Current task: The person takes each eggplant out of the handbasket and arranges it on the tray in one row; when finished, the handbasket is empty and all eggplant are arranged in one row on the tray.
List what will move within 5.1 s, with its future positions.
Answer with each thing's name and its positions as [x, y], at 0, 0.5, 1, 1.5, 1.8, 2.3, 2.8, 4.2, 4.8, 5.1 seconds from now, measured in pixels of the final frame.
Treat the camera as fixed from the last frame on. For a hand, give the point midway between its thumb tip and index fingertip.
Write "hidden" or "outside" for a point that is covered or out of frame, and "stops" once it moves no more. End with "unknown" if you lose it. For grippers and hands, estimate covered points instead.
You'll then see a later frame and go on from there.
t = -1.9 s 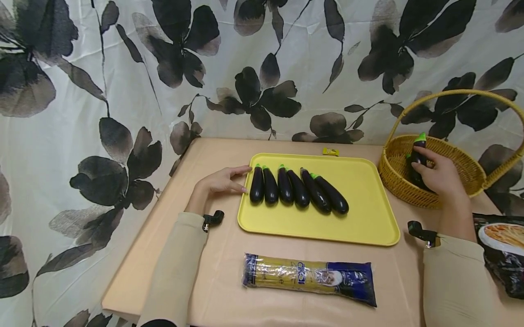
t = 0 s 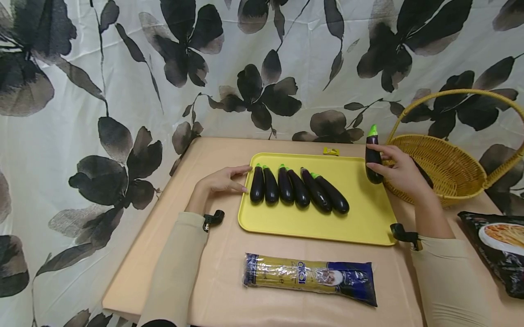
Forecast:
dark purple eggplant with green stem: [373, 157] [359, 169] [352, 179] [350, 187] [349, 188] [349, 188] [345, 190] stops
right hand: [368, 153] [354, 166] [347, 176] [344, 183] [343, 184] [341, 184] [342, 183] [341, 182] [343, 175] [361, 159]

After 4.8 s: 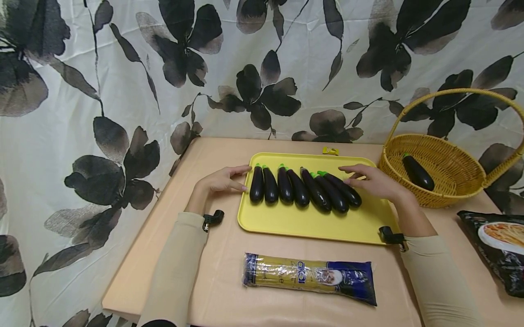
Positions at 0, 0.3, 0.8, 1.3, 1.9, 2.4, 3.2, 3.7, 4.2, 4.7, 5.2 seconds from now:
dark purple eggplant with green stem: [418, 173] [418, 173] [418, 173] [418, 173] [417, 169] [411, 168] [411, 166] [414, 158] [416, 150] [403, 153] [377, 164]
right hand: [343, 174] [360, 157] [398, 148] [409, 154] [409, 155] [406, 162] [408, 158] [413, 148] [411, 144] [394, 153] [368, 165]

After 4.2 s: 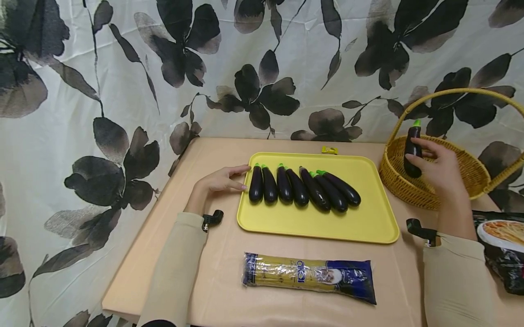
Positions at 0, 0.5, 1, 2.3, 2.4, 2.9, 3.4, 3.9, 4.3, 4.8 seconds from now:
dark purple eggplant with green stem: [413, 151] [399, 154] [374, 165] [357, 180] [357, 180] [353, 180] [352, 181] [350, 182] [350, 182] hidden
right hand: [410, 144] [392, 153] [367, 165] [350, 178] [350, 176] [351, 174] [351, 174] [348, 175] [347, 176] unknown

